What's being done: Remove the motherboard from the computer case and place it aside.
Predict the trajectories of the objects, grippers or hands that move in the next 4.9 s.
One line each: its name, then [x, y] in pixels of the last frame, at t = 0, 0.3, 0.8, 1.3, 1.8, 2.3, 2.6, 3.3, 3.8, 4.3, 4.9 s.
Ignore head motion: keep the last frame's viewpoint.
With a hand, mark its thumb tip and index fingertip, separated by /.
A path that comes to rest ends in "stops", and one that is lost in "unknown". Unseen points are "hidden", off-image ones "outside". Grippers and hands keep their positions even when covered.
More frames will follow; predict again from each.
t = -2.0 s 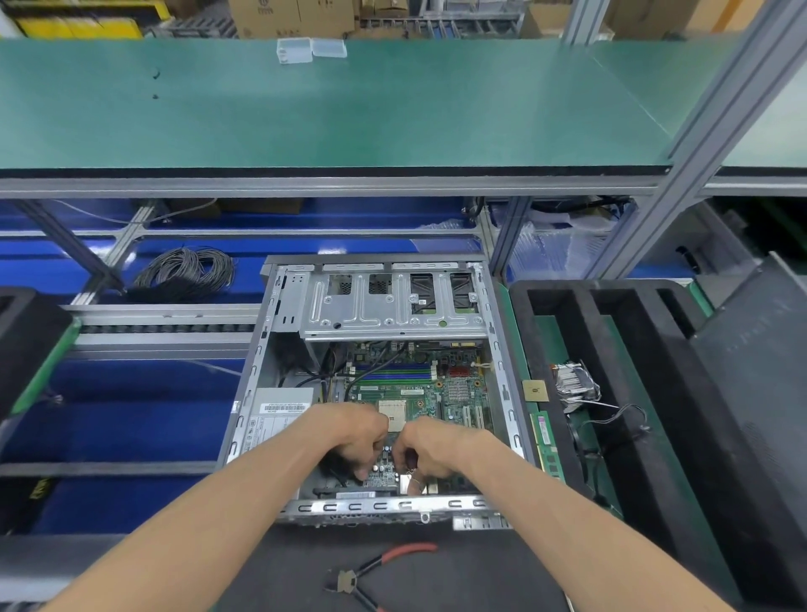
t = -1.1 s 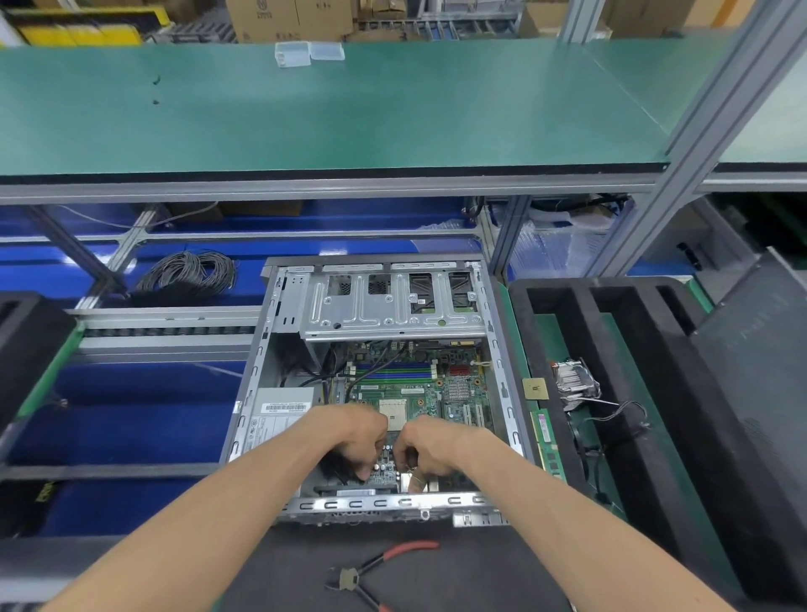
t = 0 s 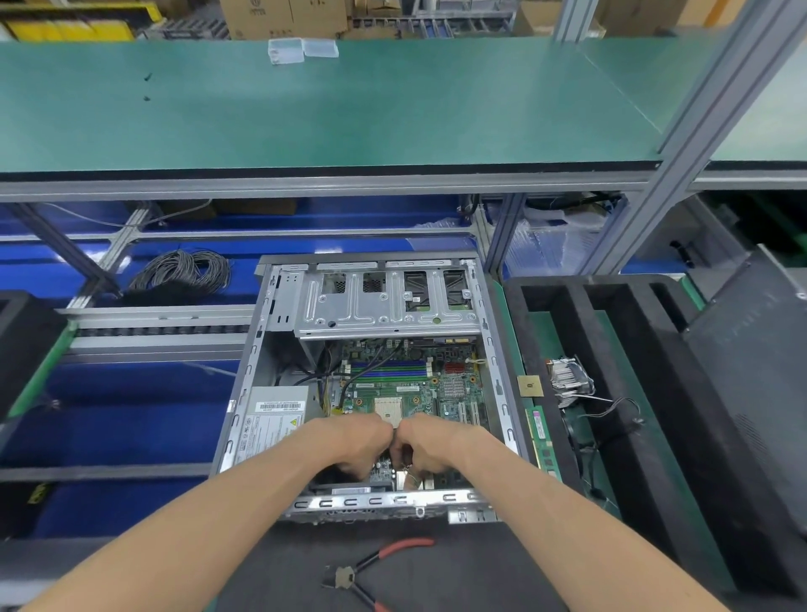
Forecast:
left hand: [353, 456]/[360, 455] [356, 456]/[361, 455] [351, 460]/[359, 459] [354, 457]/[356, 459] [357, 465]/[363, 447] [363, 442]/[362, 435] [361, 442]/[363, 426] [359, 443]/[361, 424] [351, 457]/[356, 443] [370, 426]/[359, 420] [369, 457]/[372, 471]
right hand: [411, 476]/[399, 465] [417, 467]/[399, 463] [421, 460]/[399, 465] [419, 458]/[398, 462] [420, 460]/[411, 458] [391, 471]/[372, 428] [386, 475]/[367, 429] [385, 474]/[368, 428] [387, 475]/[372, 432] [389, 475]/[370, 434] [441, 462]/[447, 470]

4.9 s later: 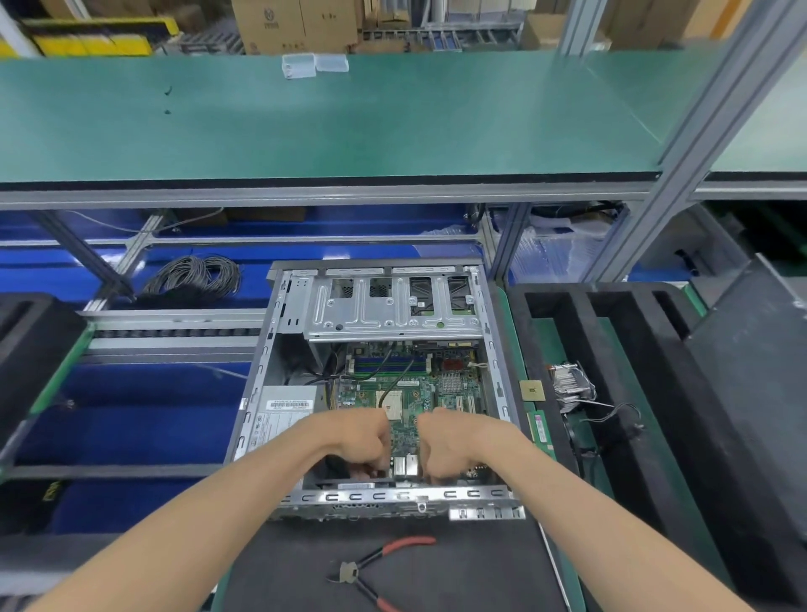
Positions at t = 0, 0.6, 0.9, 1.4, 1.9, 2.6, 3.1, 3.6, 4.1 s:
green motherboard: [411, 401] [411, 398] [410, 394] [408, 384] [406, 383] [394, 377] [393, 373] [377, 368] [374, 357]
left hand: [373, 456]/[376, 469] [363, 457]/[361, 447] [363, 458]/[360, 431] [364, 445]/[365, 393] [356, 430]/[362, 393] [354, 418]/[358, 382] [341, 399]/[370, 369] [322, 383]/[358, 353] [319, 369]/[358, 343]
right hand: [442, 461]/[448, 469] [416, 464]/[414, 442] [428, 446]/[425, 449] [423, 434]/[418, 422] [429, 424]/[421, 412] [430, 407]/[404, 380] [427, 402]/[403, 374] [414, 382]/[397, 363] [424, 370]/[408, 360]

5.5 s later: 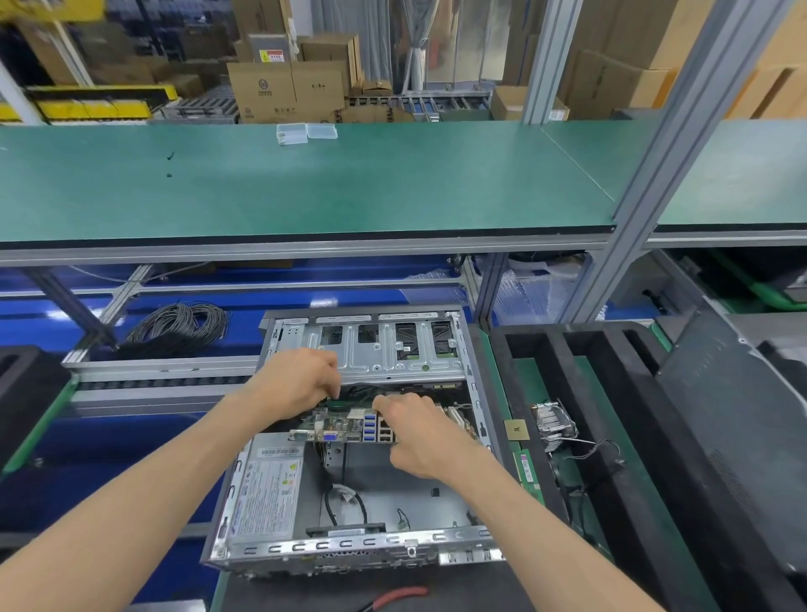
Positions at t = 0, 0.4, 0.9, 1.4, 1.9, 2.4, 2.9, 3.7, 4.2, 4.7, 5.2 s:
green motherboard: [363, 420] [365, 424] [367, 423] [363, 418] [363, 426] [352, 418] [350, 405] [360, 398] [350, 395] [356, 356] [483, 327]
left hand: [329, 385]/[335, 394] [340, 409]/[337, 412] [333, 393]/[318, 402] [312, 402]/[334, 408] [283, 414]/[343, 409] [285, 425]/[339, 412] [276, 418]/[308, 417] [307, 413]/[325, 406] [297, 434]/[314, 389] [330, 382]/[337, 366] [443, 349]/[431, 339]
right hand: [408, 431]/[383, 408] [409, 435]/[385, 416] [413, 434]/[384, 410] [413, 426]/[389, 406] [400, 446]/[381, 426] [401, 424]/[384, 410] [397, 411]/[390, 410] [405, 400]/[403, 388] [401, 380]/[375, 370] [425, 339]/[410, 331] [569, 326]/[552, 310]

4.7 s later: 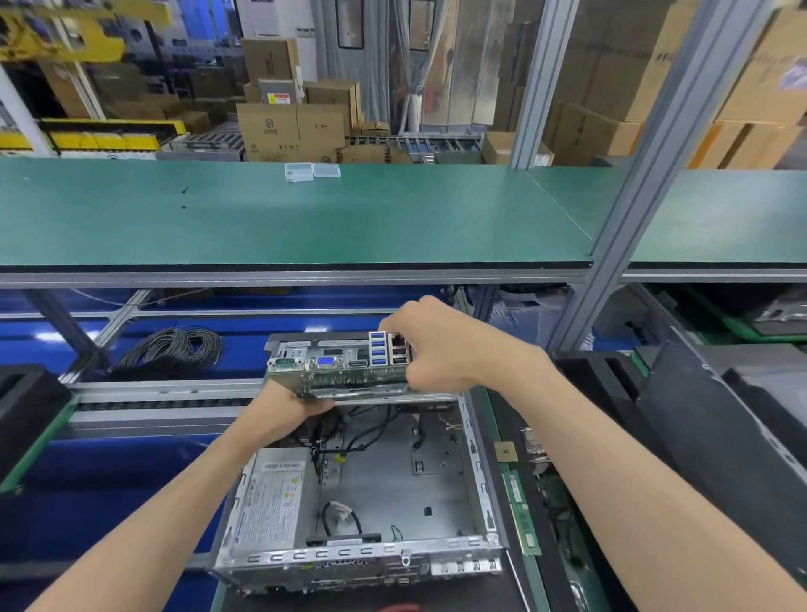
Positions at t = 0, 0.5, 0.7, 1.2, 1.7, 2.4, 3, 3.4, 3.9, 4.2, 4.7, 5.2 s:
green motherboard: [359, 374] [460, 349] [509, 359] [583, 402] [625, 448] [629, 445] [638, 460] [615, 443] [618, 447] [621, 444] [643, 449] [653, 451]
left hand: [332, 400]/[341, 384] [437, 369]/[427, 360] [484, 381]/[471, 381] [585, 475]/[536, 441] [656, 528]/[632, 523] [700, 530]/[666, 518] [691, 545]/[646, 524] [637, 502]/[624, 490] [622, 498]/[621, 493] [621, 495]/[622, 496] [638, 447]/[624, 448] [516, 410]/[516, 402]
right hand: [422, 358]/[409, 349] [545, 348]/[531, 334] [623, 350]/[608, 344] [691, 343]/[653, 348] [669, 366]/[630, 355] [660, 386]/[665, 381] [666, 395]/[675, 399] [656, 406]/[670, 401] [663, 422]/[676, 410] [682, 427]/[673, 427] [655, 425]/[662, 413] [536, 398]/[536, 389]

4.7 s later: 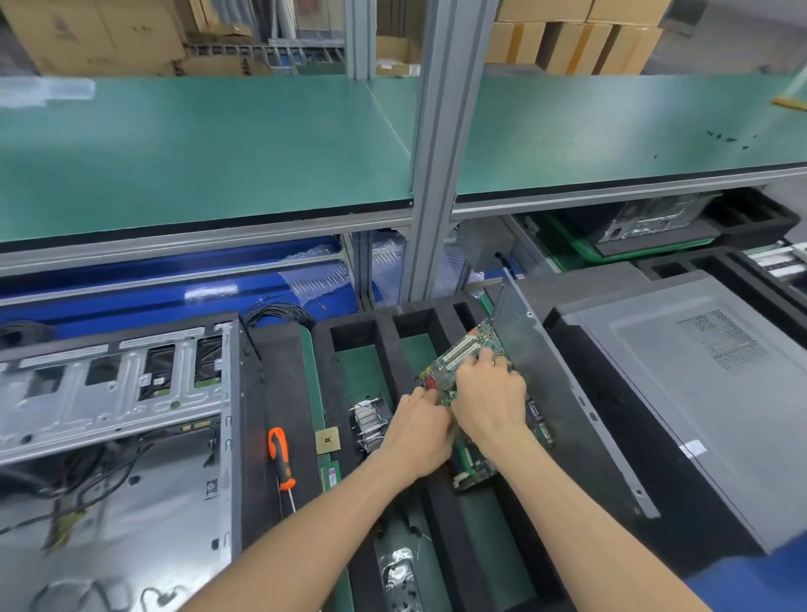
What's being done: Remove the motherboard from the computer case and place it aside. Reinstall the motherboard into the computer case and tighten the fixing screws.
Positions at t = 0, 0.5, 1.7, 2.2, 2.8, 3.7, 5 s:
orange and yellow screwdrivers: [286, 477] [286, 477] [304, 513] [329, 495] outside outside outside
left hand: [449, 419]/[441, 419] [284, 418]/[290, 405] [198, 527]/[206, 461] [146, 596]/[153, 570] outside outside outside
right hand: [465, 393]/[473, 377] [314, 396]/[322, 381] [274, 535]/[291, 541] [320, 540]/[326, 557] outside outside outside

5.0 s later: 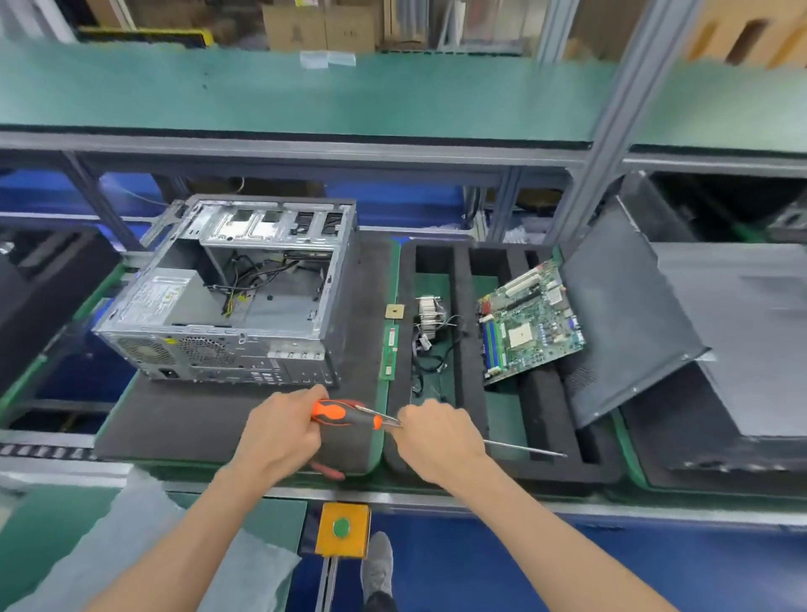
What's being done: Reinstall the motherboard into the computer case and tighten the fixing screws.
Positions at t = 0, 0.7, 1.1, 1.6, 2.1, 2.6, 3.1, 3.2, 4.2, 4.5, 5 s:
red-handled cutting pliers: [318, 448] [364, 315] [436, 297] [490, 349] [543, 379] [567, 383] [576, 402] [577, 401] [565, 343] [569, 325] [565, 316]
orange and yellow screwdrivers: [388, 423] [441, 280] [515, 270] [555, 315] [608, 349] [609, 370] [609, 376] [609, 375] [598, 321] [601, 302] [598, 295]
closed dark gray computer case: [738, 347] [738, 347] [738, 347] [738, 347] [738, 347] [738, 347] [805, 313] [794, 314] [659, 264] [636, 250] [614, 251]
left hand: [306, 421]/[318, 410] [346, 280]/[357, 266] [413, 262]/[426, 250] [472, 306]/[485, 288] [521, 333]/[543, 309] [592, 403]/[575, 320] [550, 435]/[611, 344] [551, 435]/[610, 344] [547, 369]/[599, 296] [550, 348]/[598, 279] [549, 337]/[591, 272]
right hand: [393, 419]/[409, 424] [450, 273]/[470, 287] [522, 264]/[553, 282] [553, 309]/[577, 321] [598, 346]/[630, 358] [593, 393]/[628, 372] [619, 431]/[616, 367] [620, 431]/[617, 368] [605, 366]/[600, 315] [605, 342]/[598, 293] [598, 333]/[608, 292]

